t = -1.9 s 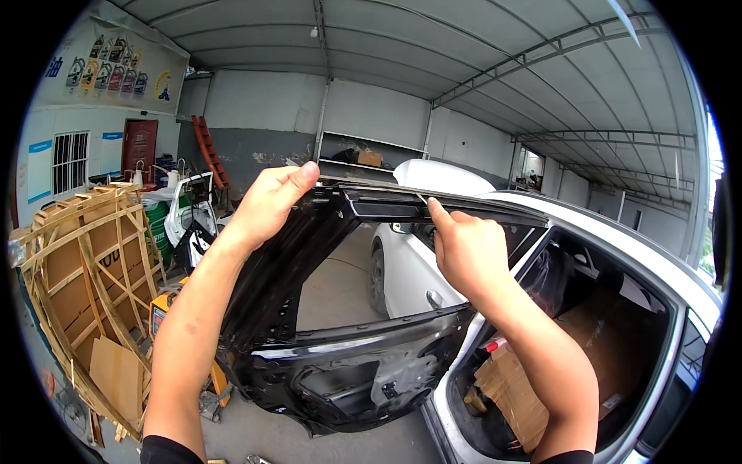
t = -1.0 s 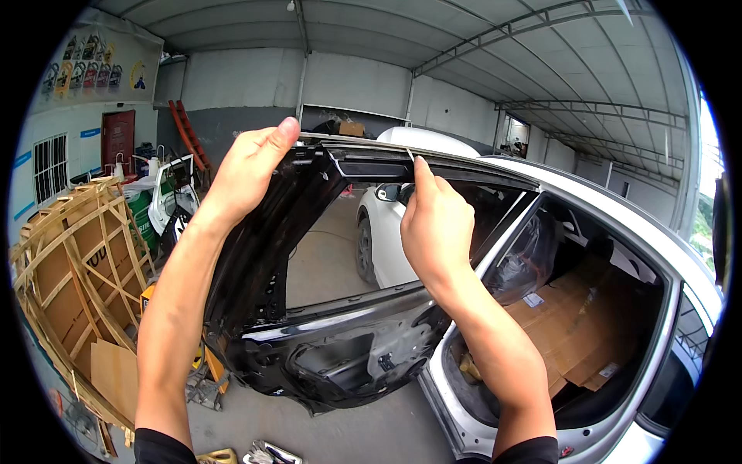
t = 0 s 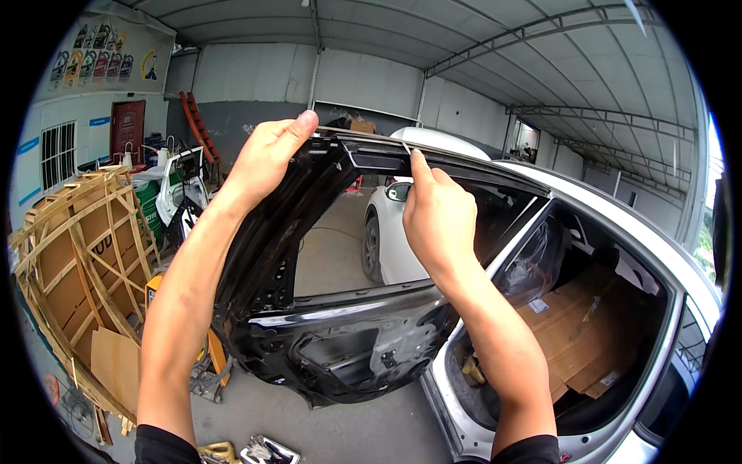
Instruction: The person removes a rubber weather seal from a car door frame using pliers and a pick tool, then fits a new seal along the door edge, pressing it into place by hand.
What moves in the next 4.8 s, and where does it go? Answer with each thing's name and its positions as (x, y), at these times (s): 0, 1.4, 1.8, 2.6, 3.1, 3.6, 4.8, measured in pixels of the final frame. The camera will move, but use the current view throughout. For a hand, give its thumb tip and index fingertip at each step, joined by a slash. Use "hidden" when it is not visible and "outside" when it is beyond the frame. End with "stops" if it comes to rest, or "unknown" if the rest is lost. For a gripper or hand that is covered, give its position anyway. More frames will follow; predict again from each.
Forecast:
long window trim strip: (438, 152) (419, 139) (450, 151) (439, 146) (431, 144) (445, 150) (417, 142)
blue-handled screwdriver: (410, 152) (425, 141) (435, 155) (433, 148) (443, 148) (421, 150) (423, 148)
left hand: (313, 111)/(305, 153) (325, 108)/(306, 149) (323, 109)/(315, 148) (317, 109)/(321, 146) (326, 107)/(325, 148) (319, 114)/(320, 149) (329, 121)/(317, 133)
right hand: (418, 190)/(419, 155) (461, 165)/(447, 160) (453, 187)/(443, 159) (450, 184)/(443, 158) (463, 171)/(451, 154) (434, 188)/(432, 153) (446, 162)/(439, 161)

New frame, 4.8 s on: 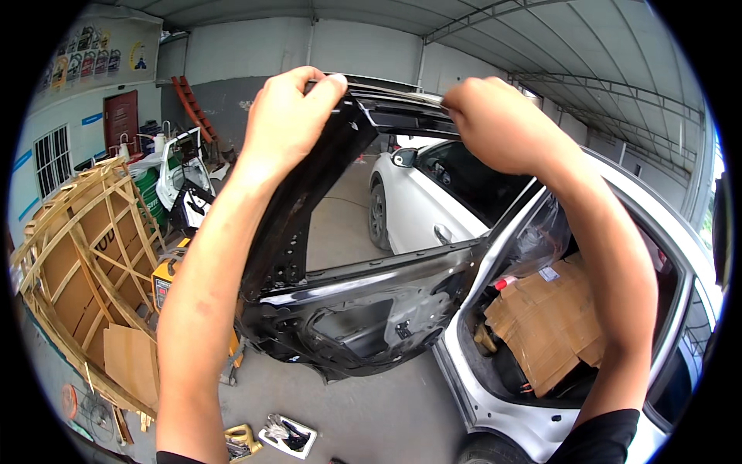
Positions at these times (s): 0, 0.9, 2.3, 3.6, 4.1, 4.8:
black car door: (350, 285) (349, 286) (345, 306) (490, 417) (465, 398) (467, 385)
long window trim strip: (436, 97) (482, 121) hidden (658, 219) (653, 223) (655, 244)
blue-handled screwdriver: (442, 104) hidden hidden (710, 259) hidden hidden
left hand: (338, 76)/(323, 92) (319, 76)/(321, 95) (429, 91)/(421, 89) (641, 252)/(645, 300) (634, 261)/(640, 268) (633, 222)/(652, 216)
right hand: (468, 119)/(459, 119) (350, 94)/(362, 104) (484, 32)/(460, 44) (682, 268)/(683, 238) (686, 275)/(693, 243) unknown

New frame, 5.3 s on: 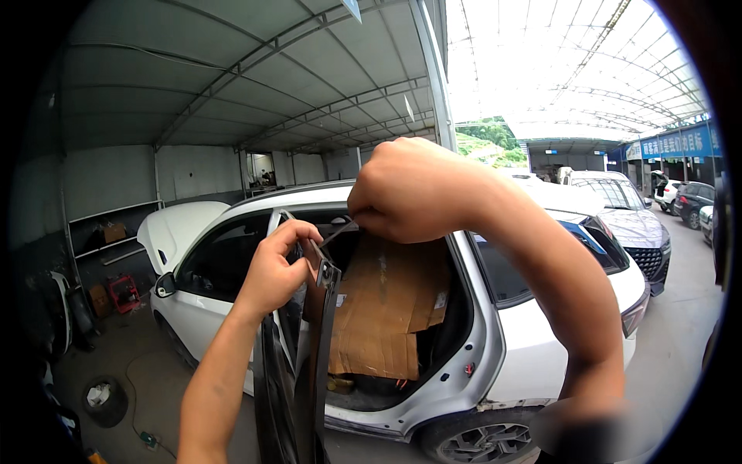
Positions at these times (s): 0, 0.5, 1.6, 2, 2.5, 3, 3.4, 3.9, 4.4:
black car door: (290, 406) (290, 402) (281, 451) (281, 453) (281, 451) (287, 441) (286, 445) (282, 448) (284, 455)
long window trim strip: (313, 258) (314, 257) (337, 240) (340, 237) (339, 230) (339, 229) (343, 236) stops
blue-handled screwdriver: (345, 227) (330, 234) (344, 236) (344, 240) (355, 237) (345, 244) (352, 246) (351, 247) (353, 241)
left hand: (307, 258)/(316, 242) (314, 259)/(320, 245) (312, 253)/(326, 238) (310, 253)/(326, 238) (311, 249)/(328, 237) (313, 246)/(328, 235) (310, 258)/(330, 241) (308, 253)/(328, 242) (305, 250)/(335, 233)
right hand: (372, 216)/(386, 212) (339, 211)/(335, 208) (340, 225)/(342, 237) (337, 225)/(338, 237) (345, 221)/(344, 228) (343, 229)/(334, 233) (348, 229)/(341, 240) (347, 232)/(345, 240) (343, 226)/(344, 229)

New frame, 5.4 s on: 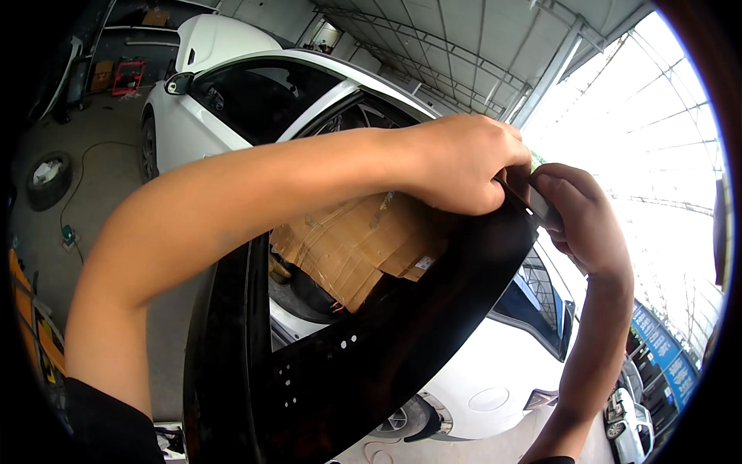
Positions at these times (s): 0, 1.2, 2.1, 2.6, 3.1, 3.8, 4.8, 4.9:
black car door: (261, 371) (339, 325) (338, 301) (334, 312) (274, 365) (226, 362) (217, 354) (203, 349)
long window trim strip: (519, 188) (523, 145) (532, 144) (537, 150) (478, 142) (478, 142) (490, 143) (507, 154)
blue-handled screwdriver: (554, 223) (580, 216) (564, 198) (547, 193) (569, 199) (552, 166) (550, 147) (546, 149)
left hand: (489, 185)/(511, 177) (518, 217)/(532, 178) (492, 204)/(523, 192) (501, 227)/(522, 189) (434, 169)/(461, 110) (444, 127)/(455, 125) (446, 133)/(470, 131) (459, 143)/(498, 139)
right hand: (542, 183)/(529, 193) (600, 205)/(587, 211) (573, 163)/(557, 163) (541, 156)/(530, 158) (545, 161)/(529, 165) (565, 111)/(546, 155) (577, 113)/(547, 125) (573, 128)/(548, 142)

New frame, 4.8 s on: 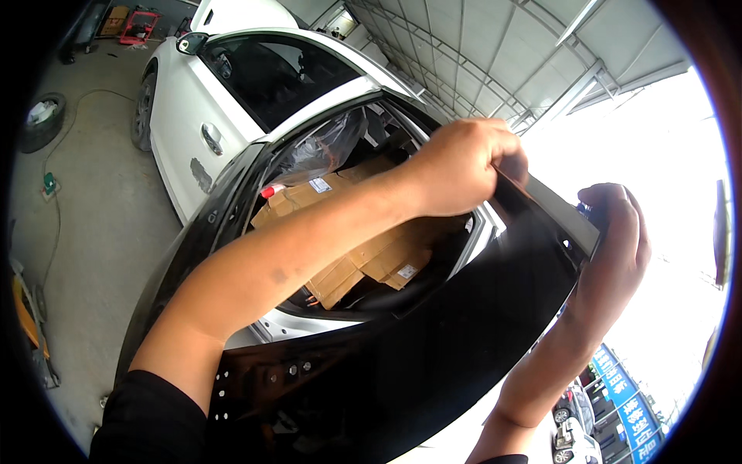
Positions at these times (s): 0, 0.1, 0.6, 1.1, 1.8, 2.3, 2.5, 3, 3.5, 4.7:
black car door: (238, 371) (228, 369) (189, 373) (169, 359) (207, 374) (207, 365) (198, 371) (198, 371) (198, 371) (319, 327)
long window trim strip: (531, 189) (549, 207) (462, 134) (450, 117) (546, 178) (550, 185) (544, 163) (504, 94) (495, 81) (467, 163)
blue-handled screwdriver: (588, 212) (585, 215) (581, 207) (588, 176) (713, 237) (608, 197) (605, 180) (578, 122) (562, 75) hidden
left hand: (493, 168)/(516, 173) (510, 185)/(544, 191) (565, 263)/(549, 204) (572, 241)/(550, 181) (582, 119)/(539, 177) (565, 105)/(550, 164) (561, 79)/(548, 149) (525, 75)/(533, 51) outside/(528, 35) (443, 334)/(429, 314)
right hand: (617, 192)/(590, 193) (612, 204)/(588, 208) (621, 194)/(588, 210) (622, 161)/(599, 185) unknown

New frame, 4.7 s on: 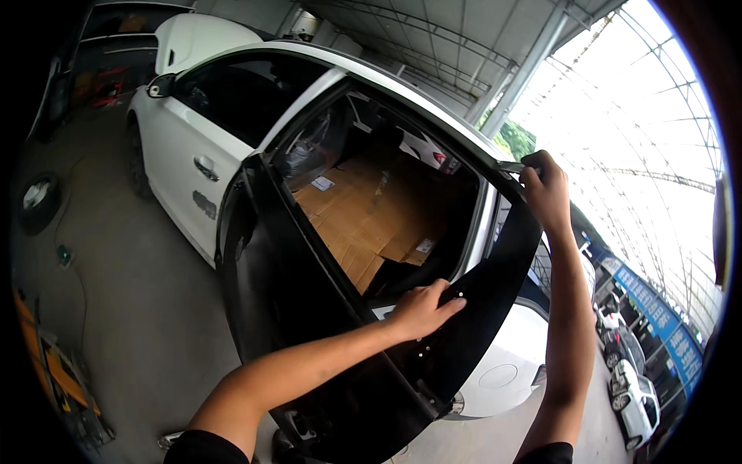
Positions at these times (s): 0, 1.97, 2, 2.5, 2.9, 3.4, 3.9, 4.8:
black car door: (336, 319) (332, 253) (333, 254) (324, 249) (324, 250) (312, 238) (308, 236) (301, 234)
blue-handled screwdriver: hidden (409, 302) (412, 304) (415, 305) (417, 308) (410, 272) (390, 284) (384, 286)
left hand: (463, 303)/(447, 286) (411, 295)/(401, 295) (411, 297)/(401, 296) (417, 293)/(405, 296) (419, 293)/(407, 297) (407, 268)/(394, 277) (391, 271)/(380, 275) (383, 273)/(371, 281)
right hand: (530, 170)/(529, 165) (501, 171)/(515, 188) (502, 172)/(516, 189) (509, 172)/(518, 187) (509, 179)/(514, 189) (504, 175)/(516, 191) (517, 189)/(528, 207) (487, 177)/(500, 184)

